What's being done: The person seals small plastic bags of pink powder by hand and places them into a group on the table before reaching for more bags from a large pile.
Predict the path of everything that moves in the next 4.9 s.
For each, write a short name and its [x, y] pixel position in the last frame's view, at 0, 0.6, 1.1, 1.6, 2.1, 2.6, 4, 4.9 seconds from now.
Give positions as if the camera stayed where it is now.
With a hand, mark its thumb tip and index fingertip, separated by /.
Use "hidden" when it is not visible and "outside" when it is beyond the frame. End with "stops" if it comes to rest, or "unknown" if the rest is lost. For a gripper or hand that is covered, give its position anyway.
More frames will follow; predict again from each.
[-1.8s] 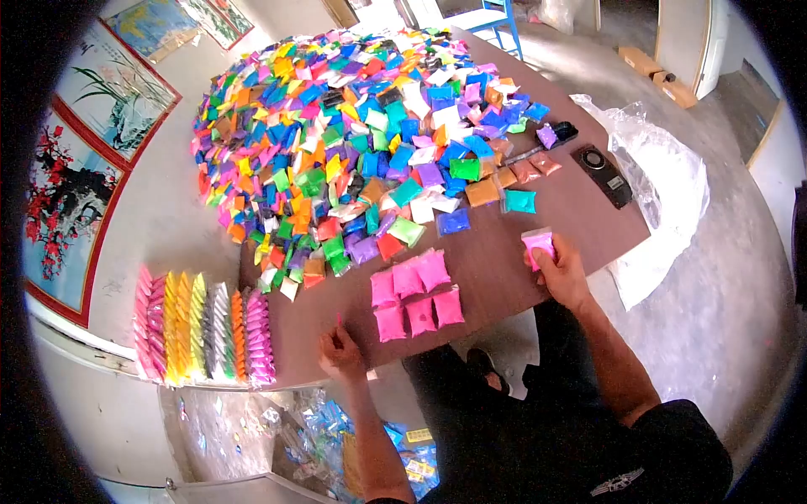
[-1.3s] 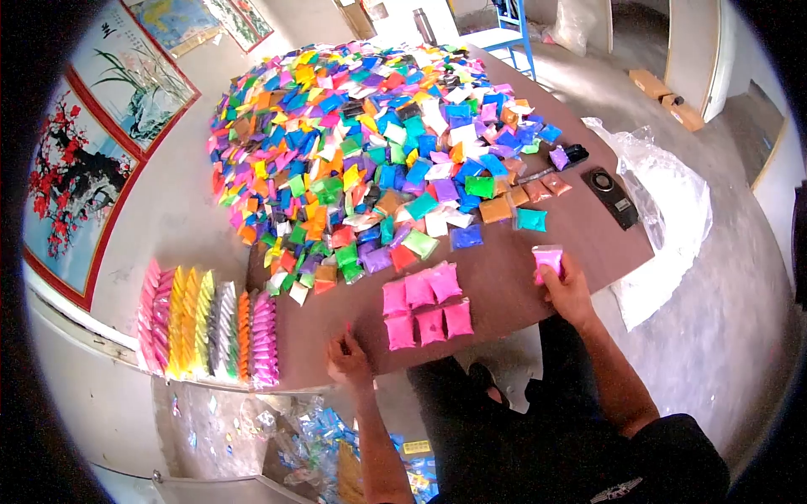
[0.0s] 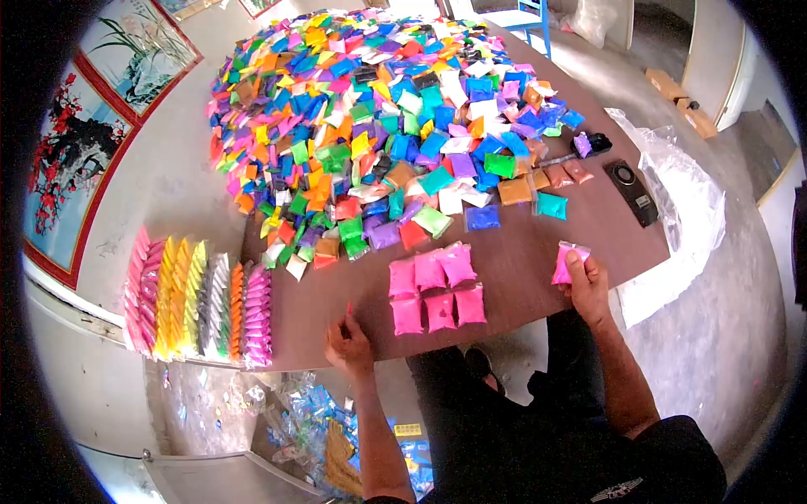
pink powder bag with clear zip top: [569, 263] [565, 262] [565, 256] [558, 323] [523, 383] [515, 383] [511, 388] [514, 379]
left hand: [347, 318]/[345, 319] [347, 316]/[346, 321] [351, 316]/[348, 318] [364, 345]/[357, 340] [525, 383]/[519, 379] [518, 385]/[513, 384] [517, 394]/[510, 393] [516, 381]/[516, 382]
right hand: [569, 254]/[560, 263] [564, 260]/[560, 252] [562, 258]/[558, 249] [559, 323]/[551, 313] [524, 395]/[522, 368] [519, 396]/[514, 387] [516, 378]/[513, 380] [519, 373]/[514, 374]

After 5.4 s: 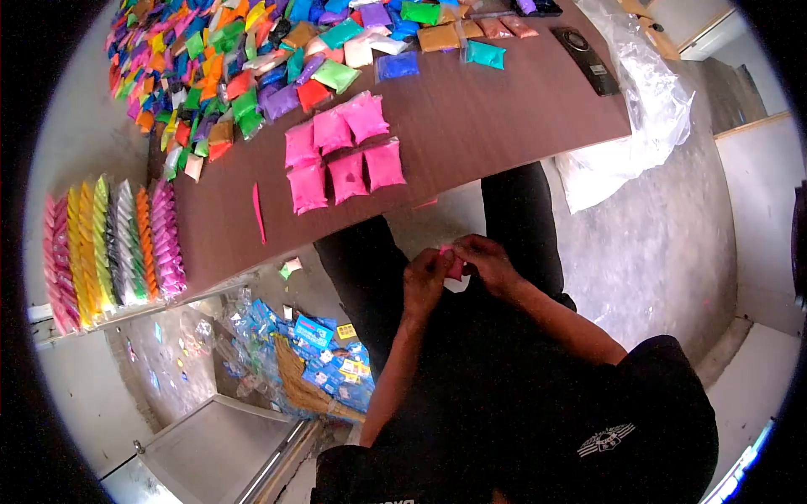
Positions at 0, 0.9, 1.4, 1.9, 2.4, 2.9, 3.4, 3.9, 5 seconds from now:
pink powder bag with clear zip top: [453, 262] [456, 267] [457, 267] [455, 265] [455, 261] [454, 254] [453, 257] [453, 260] [473, 249]
left hand: [449, 256]/[447, 259] [445, 250]/[444, 253] [443, 251]/[442, 257] [443, 250]/[439, 262] [446, 252]/[442, 265] [452, 254]/[447, 267] [443, 250]/[436, 265] [442, 253]/[438, 261] [407, 224]/[381, 197]
right hand: [457, 246]/[452, 250] [457, 252]/[453, 252] [456, 250]/[453, 251] [454, 246]/[450, 252] [455, 246]/[449, 253] [459, 242]/[448, 246] [455, 246]/[447, 250] [452, 253]/[447, 253] [477, 240]/[468, 237]

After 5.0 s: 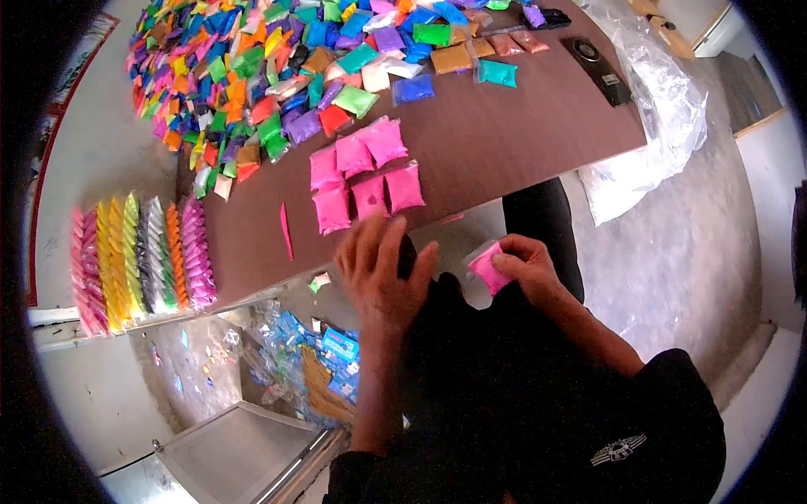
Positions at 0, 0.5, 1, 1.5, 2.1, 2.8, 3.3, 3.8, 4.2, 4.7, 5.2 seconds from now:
pink powder bag with clear zip top: [490, 267] [515, 233] [527, 174] [492, 147] [455, 142] [428, 155] stops
pink powder bag: [332, 209] [322, 210] [267, 220] [264, 224] [264, 224] [264, 224] [253, 214] [250, 215] [249, 216] [247, 216] [244, 222]
pink powder bag with dark spot: [368, 198] [368, 198] [368, 198] [368, 198] [368, 198] [368, 198] [368, 198] [368, 198] [368, 198] [368, 198] [276, 203]
pink powder bag: [403, 188] [399, 180] [324, 189] [310, 194] [293, 200] stops
pink powder bag: [324, 169] [319, 168] [270, 179] [249, 190] stops
pink powder bag: [353, 155] [347, 151] [313, 159] [283, 167] [264, 178] stops
pink powder bag: [383, 142] [386, 139] [333, 149] [327, 147] [307, 165] stops
pink powder bag: hidden hidden hidden [301, 154] [284, 168] stops
left hand: [424, 245]/[398, 221] [419, 186]/[398, 142] [336, 186]/[321, 154] [354, 175]/[331, 145] [387, 179]/[367, 152] [292, 195]/[281, 189] [249, 228]/[242, 220] [245, 227]/[238, 220] [244, 226]/[237, 220] [244, 227]/[239, 220] [299, 213]/[276, 203]
right hand: [494, 258]/[486, 255] [519, 226]/[512, 223] [536, 163]/[527, 160] [496, 144]/[496, 140] [465, 139]/[459, 128] [433, 152]/[432, 145] stops

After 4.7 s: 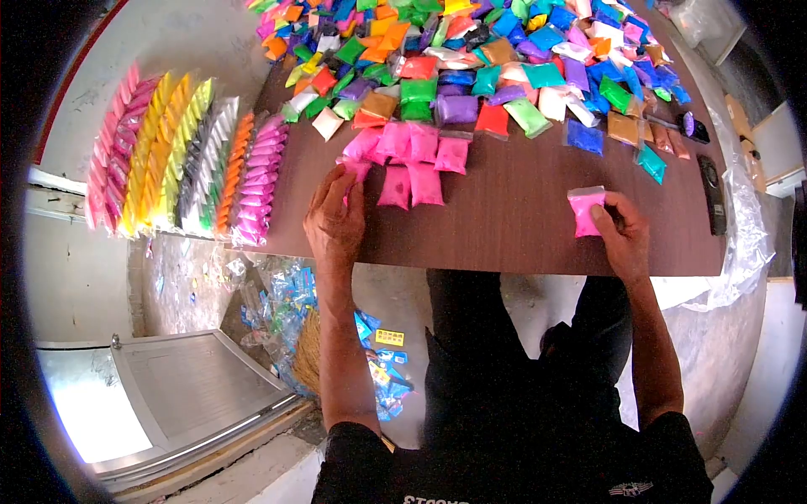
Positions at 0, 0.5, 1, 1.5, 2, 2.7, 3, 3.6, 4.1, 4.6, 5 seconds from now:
pink powder bag with clear zip top: [586, 210] [588, 211] [588, 210] [593, 213] [583, 213] [572, 190] [563, 171] [569, 176] [570, 183] [575, 189] [580, 198]
pink powder bag: [425, 184] [425, 183] [394, 180] [389, 186] stops
left hand: [354, 186]/[350, 174] [436, 204]/[417, 181] [383, 196]/[376, 191] [512, 234]/[500, 213] [580, 203]/[572, 206] [563, 187]/[561, 197] [559, 190]/[558, 194] [566, 194]/[560, 195] [568, 187]/[562, 197] [577, 187]/[570, 192] [575, 193]/[569, 197]
right hand: [595, 210]/[592, 200] [597, 210]/[595, 200] [596, 210]/[594, 201] [601, 214]/[598, 202] [592, 220]/[590, 204] [576, 170]/[573, 172] [578, 162]/[573, 160] [581, 170]/[573, 159] [579, 175]/[572, 172] stops

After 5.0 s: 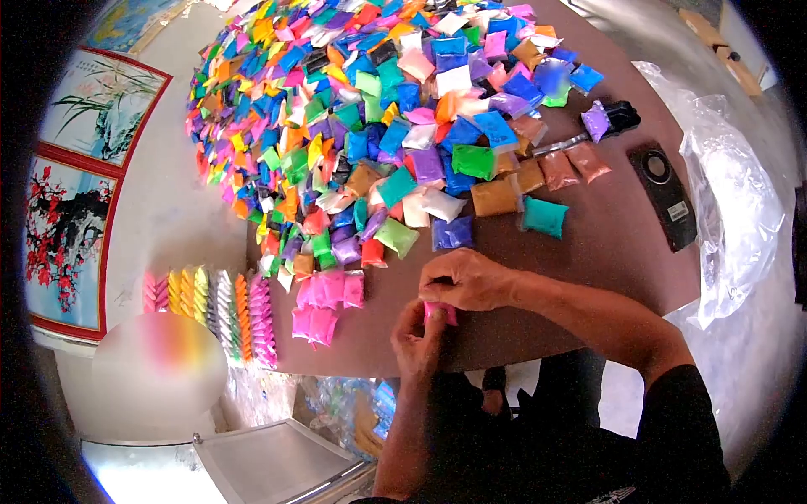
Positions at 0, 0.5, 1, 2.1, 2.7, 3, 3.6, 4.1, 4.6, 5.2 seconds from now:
pink powder bag with clear zip top: [439, 310] [433, 303] [422, 297] [430, 308] [433, 309] [429, 303] [423, 287] [423, 294] [426, 298] [442, 328]
left hand: [435, 306]/[438, 307] [433, 306]/[439, 312] [418, 305]/[429, 308] [415, 304]/[424, 306] [411, 302]/[417, 303] [425, 302]/[429, 299] [422, 303]/[427, 310] [415, 300]/[419, 309] [418, 304]/[422, 303] [426, 324]/[428, 319]
right hand: [426, 296]/[428, 292] [427, 295]/[425, 287] [425, 296]/[423, 284] [429, 301]/[431, 291] [429, 299]/[432, 290] [428, 294]/[430, 287] [426, 285]/[424, 274] [431, 296]/[422, 280] [431, 301]/[423, 284] [440, 338]/[442, 323]

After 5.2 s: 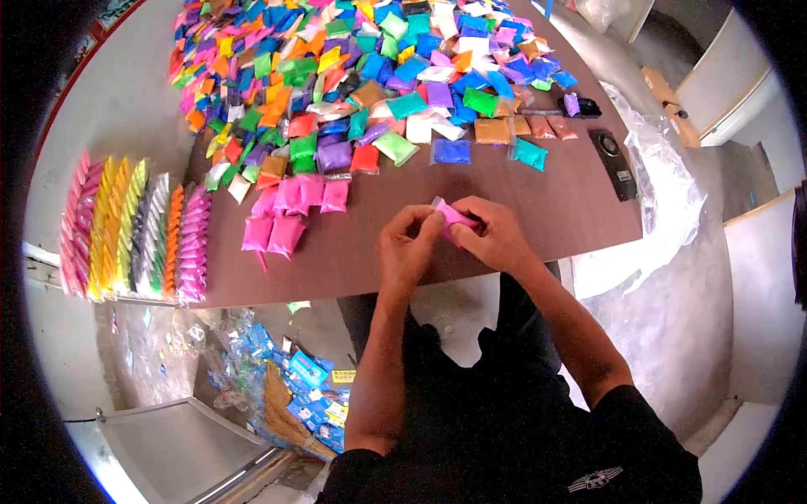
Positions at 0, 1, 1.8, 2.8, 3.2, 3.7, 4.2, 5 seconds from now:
pink powder bag with clear zip top: [453, 220] [450, 224] [450, 221] [452, 218] [458, 215] [462, 206] [457, 207] [451, 216]
right hand: [452, 228]/[451, 217] [451, 228]/[452, 217] [457, 219]/[453, 213] [459, 212]/[454, 206] [465, 210]/[461, 205] [467, 206]/[466, 200] [466, 207]/[462, 199] [458, 212]/[453, 206]

